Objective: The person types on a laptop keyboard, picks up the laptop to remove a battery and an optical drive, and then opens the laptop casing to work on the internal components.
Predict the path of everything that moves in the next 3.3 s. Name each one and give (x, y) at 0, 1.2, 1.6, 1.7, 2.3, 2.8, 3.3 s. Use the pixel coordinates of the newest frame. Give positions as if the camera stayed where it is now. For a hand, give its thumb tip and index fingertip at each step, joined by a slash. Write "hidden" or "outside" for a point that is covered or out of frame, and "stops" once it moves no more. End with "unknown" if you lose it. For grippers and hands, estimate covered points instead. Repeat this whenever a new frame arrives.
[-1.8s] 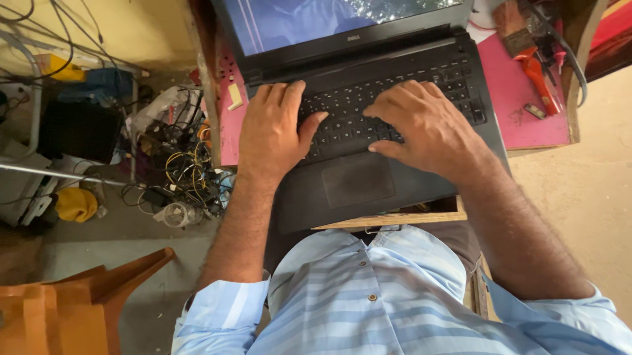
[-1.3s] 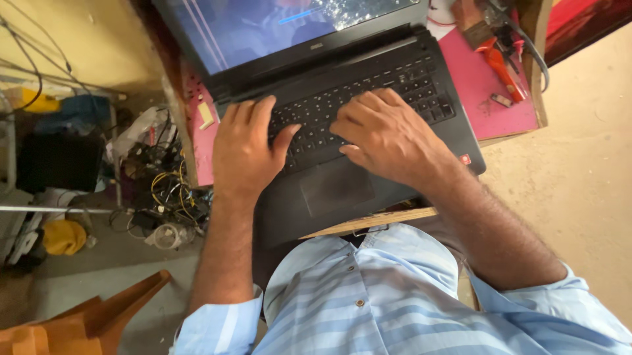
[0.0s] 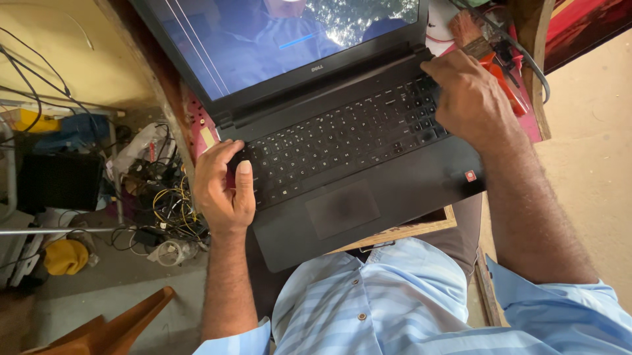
black Dell laptop: (336, 128) (335, 127) (350, 108) (349, 111) (336, 132) (360, 151) (345, 157)
left hand: (248, 159)/(238, 145) (246, 161)/(233, 144) (275, 251)/(254, 233) (281, 258)/(273, 234) (252, 262)/(290, 230) (241, 254)/(284, 230) (216, 273)/(244, 244)
right hand: (451, 85)/(428, 64) (434, 68)/(424, 32) outside outside outside (445, 158)/(435, 160) (401, 219)/(390, 213)

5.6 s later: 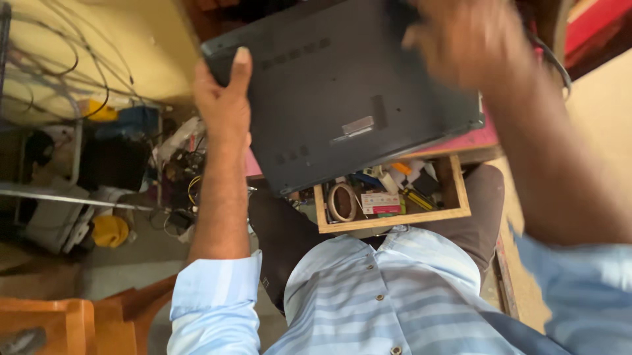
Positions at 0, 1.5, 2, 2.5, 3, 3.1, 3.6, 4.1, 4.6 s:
black Dell laptop: (346, 89) (339, 87) (334, 87) (325, 71) (319, 78) (319, 75) (319, 73) (328, 71) (291, 158)
long black laptop battery: hidden (387, 145) (458, 186) (527, 144) (505, 131) (507, 130) (509, 120) stops
left hand: (241, 55)/(229, 47) (247, 53)/(230, 51) (236, 56)/(215, 43) (221, 73)/(196, 49) (205, 99)/(165, 57) (206, 97)/(164, 54) (196, 90)/(146, 50) (196, 65)/(141, 41) (135, 146)/(136, 133)

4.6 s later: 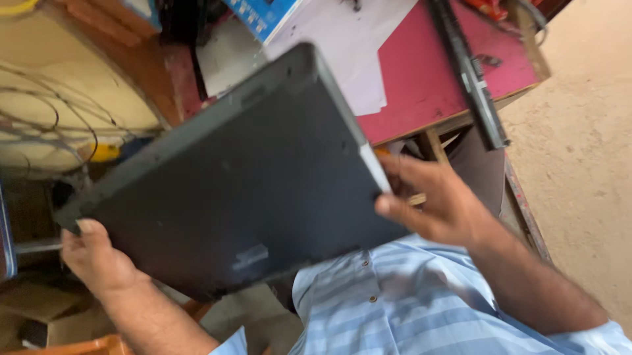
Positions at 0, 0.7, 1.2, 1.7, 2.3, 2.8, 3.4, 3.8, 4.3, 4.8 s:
black Dell laptop: (247, 187) (261, 266) (264, 257) (264, 259) (271, 252) (267, 248) (259, 255) (263, 251) (265, 246) (266, 245)
silver optical drive: (375, 170) (375, 170) (375, 170) (375, 170) (326, 231) (314, 226) (318, 212) (317, 216) (320, 209) (303, 215)
left hand: (92, 222)/(95, 203) (180, 281)/(200, 251) (188, 280)/(206, 252) (189, 282)/(208, 255) (189, 286)/(205, 263) (192, 283)/(206, 260) (167, 334)/(172, 313) (171, 319)/(173, 299) (179, 295)/(179, 278) (182, 297)/(181, 281)
right hand: (380, 205)/(372, 166) (339, 280)/(309, 226) (337, 273)/(311, 230) (341, 283)/(318, 231) (364, 243)/(328, 210) (380, 248)/(326, 205) (378, 234)/(337, 180) (386, 228)/(342, 174) (366, 207)/(350, 186) (362, 209)/(344, 187)

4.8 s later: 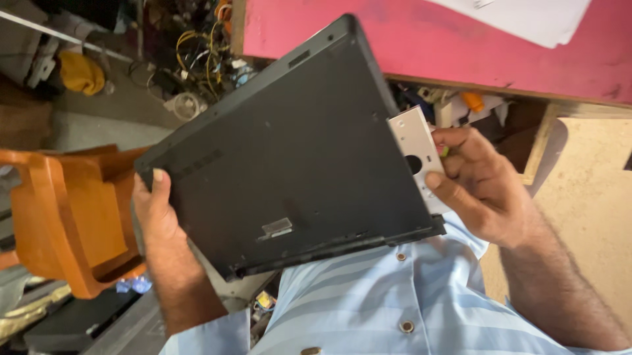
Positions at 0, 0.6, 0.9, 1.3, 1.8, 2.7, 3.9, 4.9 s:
black Dell laptop: (291, 163) (301, 193) (292, 189) (279, 188) (289, 193) (377, 137) (439, 71) (445, 76)
silver optical drive: (419, 161) (429, 167) (446, 153) outside (621, 24) outside stops
left hand: (160, 173)/(160, 154) (191, 236)/(208, 208) (198, 248)/(209, 217) (193, 251)/(201, 220) (196, 248)/(209, 215) (247, 175)/(250, 136) (318, 24)/(284, 26) (336, 156)/(265, 98)
right hand: (436, 177)/(425, 143) (430, 179)/(421, 170) (450, 170)/(442, 166) outside outside (551, 175)/(537, 138) (605, 143)/(602, 118) (506, 180)/outside

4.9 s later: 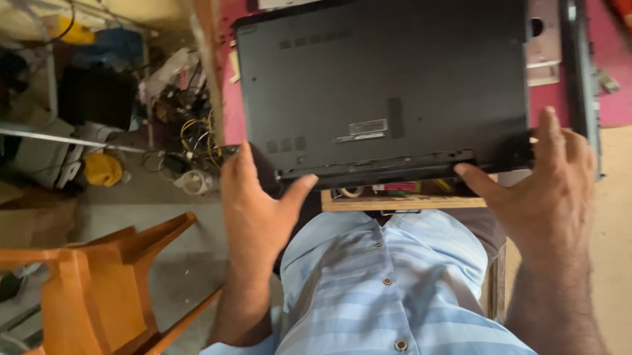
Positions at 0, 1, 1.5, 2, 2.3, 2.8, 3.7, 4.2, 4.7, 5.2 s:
black Dell laptop: (385, 94) (389, 88) (384, 91) (387, 94) (391, 93) (391, 100) (401, 93) (399, 95) (398, 91) (403, 87)
left hand: (309, 174)/(242, 135) (294, 180)/(251, 150) (295, 180)/(252, 149) (286, 183)/(253, 148) (289, 184)/(254, 151) (296, 181)/(265, 149) (268, 123)/(242, 144) (274, 61)/(244, 68) (259, 56)/(239, 65) (251, 40)/(245, 72)
right hand: (466, 173)/(556, 112) (489, 165)/(557, 111) (485, 167)/(548, 114) (490, 164)/(565, 112) (491, 160)/(567, 104) (510, 106)/(542, 82) (525, 75)/(531, 82) (516, 75)/(527, 79) (520, 72)/(531, 76) (530, 63)/(538, 67)

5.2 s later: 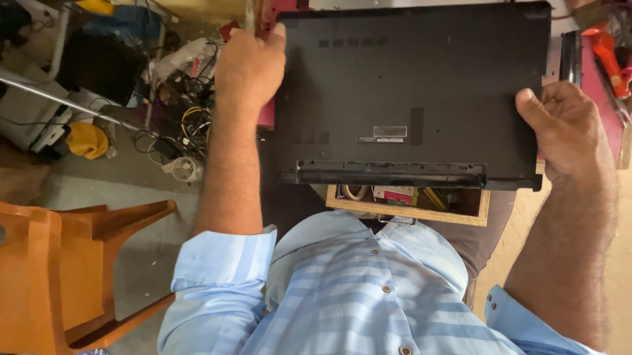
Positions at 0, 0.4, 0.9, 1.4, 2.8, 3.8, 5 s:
black Dell laptop: (410, 97) (414, 99) (417, 116) (418, 117) (385, 102) (385, 111) (411, 106)
left hand: (282, 30)/(269, 60) (365, 15)/(342, 2) (369, 27)/(330, 35) (376, 26)/(332, 41) (316, 182)/(273, 155) (308, 192)/(279, 166) (318, 186)/(282, 161)
right hand: (523, 94)/(530, 101) (515, 97)/(526, 105) (508, 106)/(525, 122) (512, 108)/(526, 119) (412, 53)/(431, 14) (309, 11)/(351, 15) (430, 13)/(467, 23)

